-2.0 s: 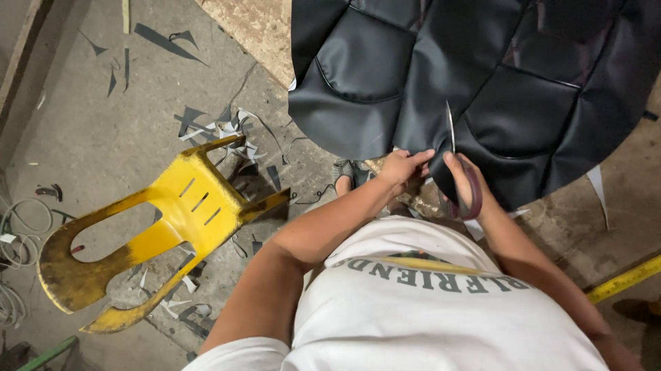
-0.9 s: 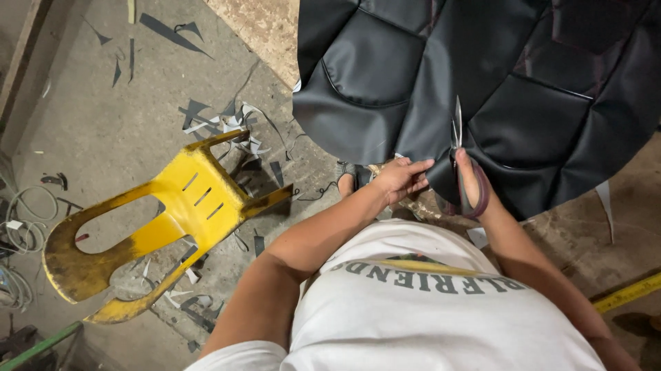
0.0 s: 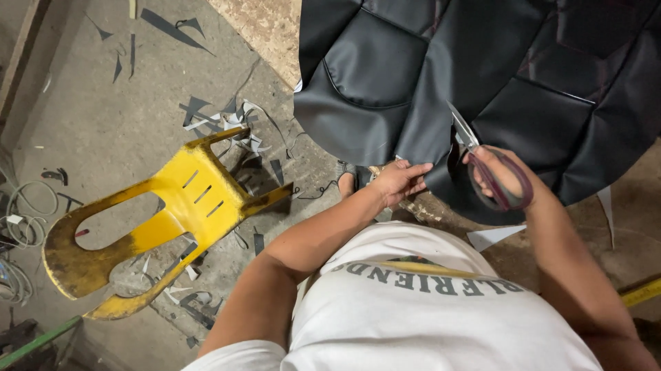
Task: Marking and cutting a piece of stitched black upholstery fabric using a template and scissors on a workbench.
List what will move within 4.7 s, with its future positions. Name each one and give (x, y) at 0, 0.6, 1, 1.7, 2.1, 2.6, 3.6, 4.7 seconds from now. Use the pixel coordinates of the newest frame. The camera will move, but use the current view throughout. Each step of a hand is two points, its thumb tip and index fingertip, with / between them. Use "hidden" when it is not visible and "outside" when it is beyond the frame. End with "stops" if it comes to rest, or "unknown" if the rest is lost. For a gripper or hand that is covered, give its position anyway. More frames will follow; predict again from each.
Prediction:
black stitched upholstery fabric: (481, 76) (476, 70) (471, 63) (469, 59) (459, 43) (477, 67) (423, 53) (421, 86)
maroon-handled scissors: (485, 160) (518, 120) (492, 107) (485, 101) (474, 84) (514, 117) hidden (423, 231)
left hand: (431, 166)/(421, 169) (429, 166)/(413, 173) (432, 168)/(425, 173) (430, 168)/(421, 171) (424, 170)/(418, 173) (388, 177)/(383, 174) (302, 138)/(296, 144) (403, 200)/(413, 178)
right hand: (474, 147)/(470, 164) (497, 132)/(516, 137) (478, 111)/(483, 128) (472, 111)/(475, 122) (469, 109)/(478, 105) (506, 140)/(502, 129) unknown

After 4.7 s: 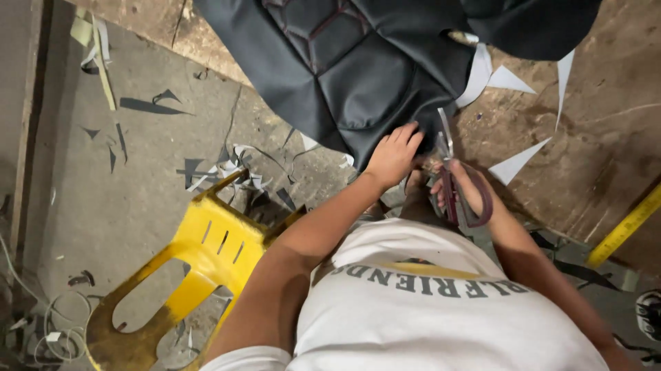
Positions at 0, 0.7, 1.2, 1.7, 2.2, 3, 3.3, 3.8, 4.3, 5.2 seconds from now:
black stitched upholstery fabric: (398, 46) (393, 44) (394, 41) (394, 34) (394, 19) (391, 19) (392, 20) (391, 21) (392, 25) (395, 34)
maroon-handled scissors: (454, 175) (460, 182) (457, 172) (457, 141) (454, 124) (452, 114) (453, 113) (451, 114) (450, 111) (447, 120)
left hand: (422, 160)/(423, 133) (432, 157)/(434, 153) (429, 158)/(433, 155) (425, 156)/(435, 151) (426, 161)/(433, 152) (422, 162)/(431, 153) (421, 163)/(430, 152) (422, 164)/(430, 152) (422, 161)/(429, 152) (414, 159)/(417, 149)
right hand: (451, 158)/(435, 171) (456, 164)/(442, 176) (449, 151)/(439, 170) (446, 125)/(442, 144) (435, 104)/(438, 126) (437, 92)/(440, 112) (432, 90)/(440, 108) (432, 89)/(444, 101) (424, 73)/(434, 89) (416, 93)/(423, 104)

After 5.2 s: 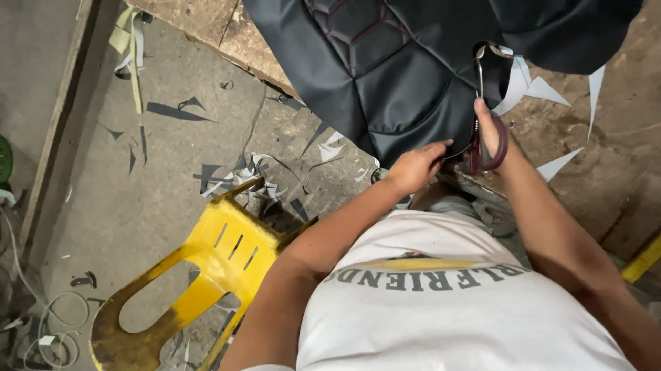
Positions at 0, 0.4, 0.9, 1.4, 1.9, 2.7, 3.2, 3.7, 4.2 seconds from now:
black stitched upholstery fabric: (426, 46) (423, 45) (423, 45) (425, 42) outside outside (534, 23) (495, 21) (470, 26)
maroon-handled scissors: (484, 118) (487, 107) (487, 100) (494, 99) (604, 184) outside outside (638, 243) (564, 222)
left hand: (444, 161)/(447, 152) (444, 165)/(450, 151) (446, 165)/(452, 153) (448, 161)/(450, 154) (345, 123)/(321, 124) (411, 22)/(415, 4) (527, 192)/(521, 195) (349, 63)/(318, 57) (297, 77)/(278, 89)
right hand: (458, 89)/(457, 106) (470, 83)/(469, 104) (473, 69)/(469, 95) (502, 64)/(483, 85) (628, 163)/(583, 169) outside outside (645, 226)/(619, 236) (564, 209)/(542, 220)

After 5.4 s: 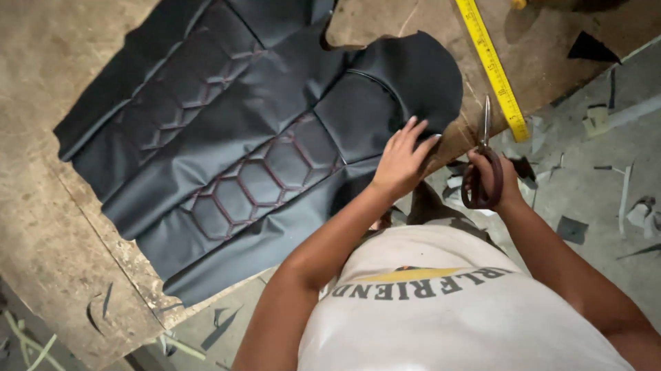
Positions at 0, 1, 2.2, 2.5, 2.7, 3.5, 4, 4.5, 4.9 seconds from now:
maroon-handled scissors: (483, 160) (445, 162) (446, 166) (447, 169) (448, 169) (463, 162) (470, 155) (478, 143) (484, 128)
left hand: (432, 161)/(434, 138) (430, 146)/(439, 136) (429, 151)/(438, 143) (428, 153)/(438, 138) (428, 156)/(437, 138) (428, 171)/(437, 155) (425, 176)/(436, 162) stops
right hand: (462, 157)/(464, 168) (446, 128)/(423, 141) (457, 130)/(429, 147) (456, 137)/(431, 157) (453, 144)/(431, 163) (458, 144)/(444, 163) (464, 138)/(454, 158) (465, 129)/(466, 151) (470, 118)/(476, 142)

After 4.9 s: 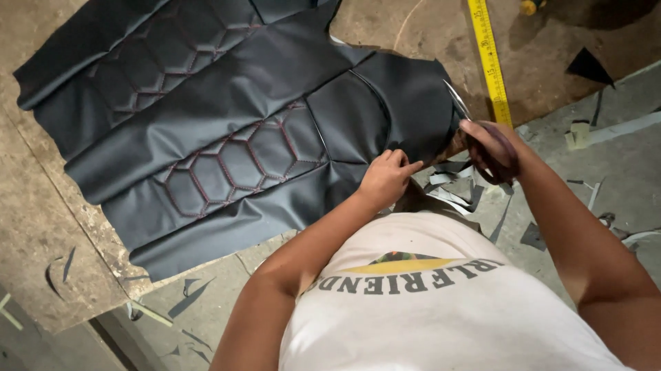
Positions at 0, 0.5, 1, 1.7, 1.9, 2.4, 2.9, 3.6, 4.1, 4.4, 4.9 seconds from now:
black stitched upholstery fabric: (236, 105) (234, 98) (235, 94) (236, 93) (234, 93) (234, 94) (232, 95) (230, 93) (231, 94) (237, 104) (231, 103)
maroon-handled scissors: (476, 134) (479, 110) (474, 85) (483, 67) (470, 61) (469, 58) (451, 54) (431, 60) (470, 16) (471, 34) (451, 71)
left hand: (409, 174)/(421, 164) (408, 171)/(419, 163) (406, 168)/(421, 160) (406, 166)/(421, 159) (409, 166)/(422, 159) (409, 167)/(423, 161) (408, 169)/(424, 162) (410, 169)/(422, 163) (301, 169)/(291, 168) (276, 222)/(273, 236) (296, 198)/(264, 180)
right hand: (463, 122)/(466, 147) (463, 107)/(473, 129) (461, 91)/(465, 101) (467, 78)/(476, 85) (455, 74)/(467, 80) (453, 77)/(458, 77) (436, 73)/(450, 72) (414, 76)/(423, 73) (447, 12)/(458, 19) (450, 29)/(459, 28) (431, 69)/(442, 66)

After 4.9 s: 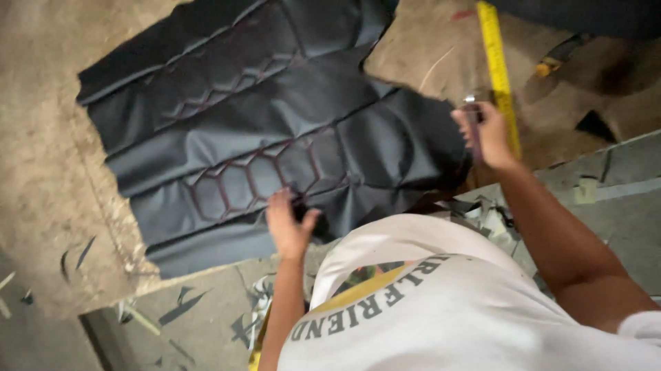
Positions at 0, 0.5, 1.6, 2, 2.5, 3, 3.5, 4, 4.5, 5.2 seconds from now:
black stitched upholstery fabric: (268, 122) (274, 129) (201, 191) (204, 171) (207, 183) (214, 180) (211, 181) (207, 183) (202, 190) (203, 194)
maroon-handled scissors: (472, 115) (487, 164) (437, 157) (440, 143) (447, 157) (465, 159) (448, 165) (437, 176) (426, 160) (401, 146)
left hand: (315, 215)/(287, 195) (296, 210)/(276, 186) (225, 276)/(226, 267) (221, 244)/(221, 230) (316, 179)/(314, 166) (394, 168)/(385, 144) (395, 160)/(393, 154) (388, 160)/(388, 157) (379, 163)/(382, 158) (372, 168)/(369, 154)
right hand: (454, 112)/(464, 110) (470, 158)/(483, 154) (424, 158)/(437, 147) (427, 147)/(441, 134) (434, 161)/(446, 147) (456, 168)/(464, 148) (446, 174)/(445, 151) (439, 183)/(432, 160) (411, 174)/(415, 154) (384, 172)/(390, 143)

